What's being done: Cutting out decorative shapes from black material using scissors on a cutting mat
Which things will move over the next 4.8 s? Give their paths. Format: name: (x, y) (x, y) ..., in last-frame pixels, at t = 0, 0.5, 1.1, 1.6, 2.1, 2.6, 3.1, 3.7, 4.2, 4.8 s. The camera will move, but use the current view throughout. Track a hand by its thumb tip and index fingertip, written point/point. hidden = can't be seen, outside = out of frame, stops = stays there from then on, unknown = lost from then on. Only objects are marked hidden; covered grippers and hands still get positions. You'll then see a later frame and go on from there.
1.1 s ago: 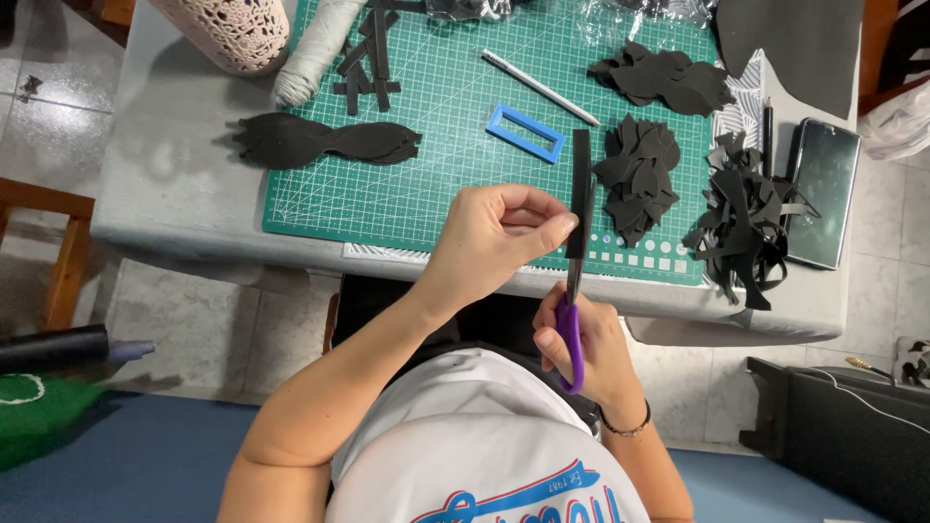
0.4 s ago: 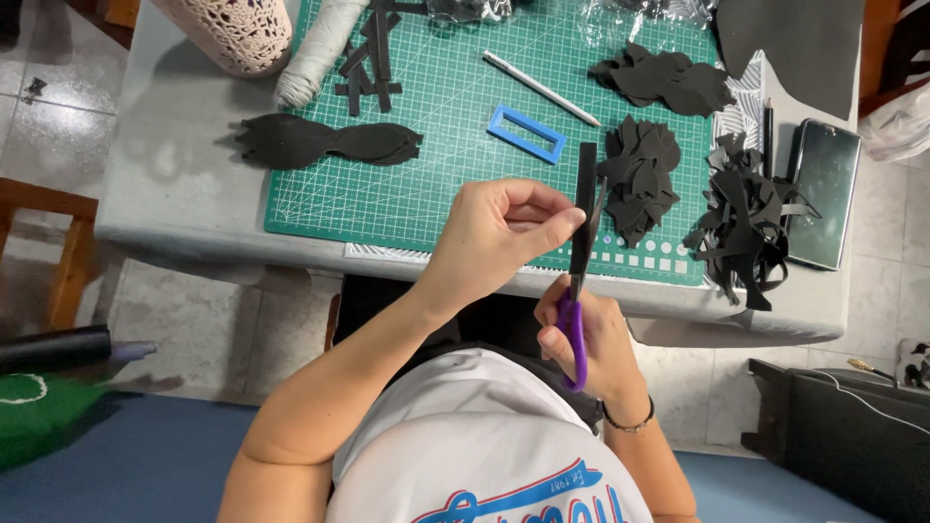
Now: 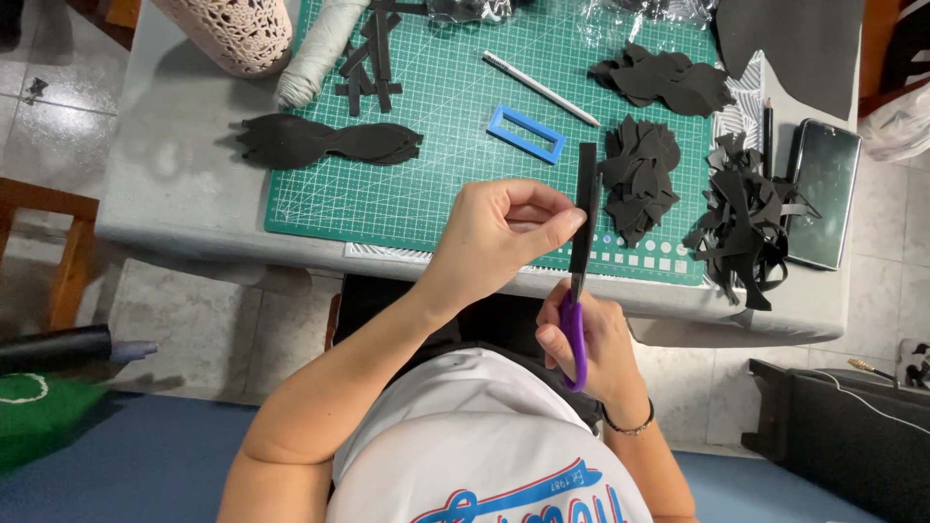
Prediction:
purple-handled scissors: (577, 282) (573, 282) (577, 280) (579, 279) (582, 278) (583, 274) (581, 257) (568, 233) (569, 186) (782, 205)
narrow black strip: (586, 206) (583, 215) (584, 226) (585, 237) (586, 241) (586, 247) (582, 235) (550, 217) (476, 228) (417, 94)
left hand: (574, 220)/(573, 216) (576, 207)/(573, 204) (576, 216)/(574, 212) (582, 209)/(579, 206) (582, 215)/(579, 214) (587, 212)/(584, 207) (580, 202)/(580, 198) (550, 175)/(549, 174) (469, 216)/(465, 205) (415, 46)/(415, 50)
right hand: (533, 330)/(550, 332) (532, 332)/(546, 334) (532, 329)/(548, 329) (535, 329)/(550, 329) (535, 327)/(552, 329) (538, 321)/(551, 320) (534, 306)/(547, 311) (534, 272)/(547, 288) (546, 235)/(570, 225) (739, 206)/(752, 205)

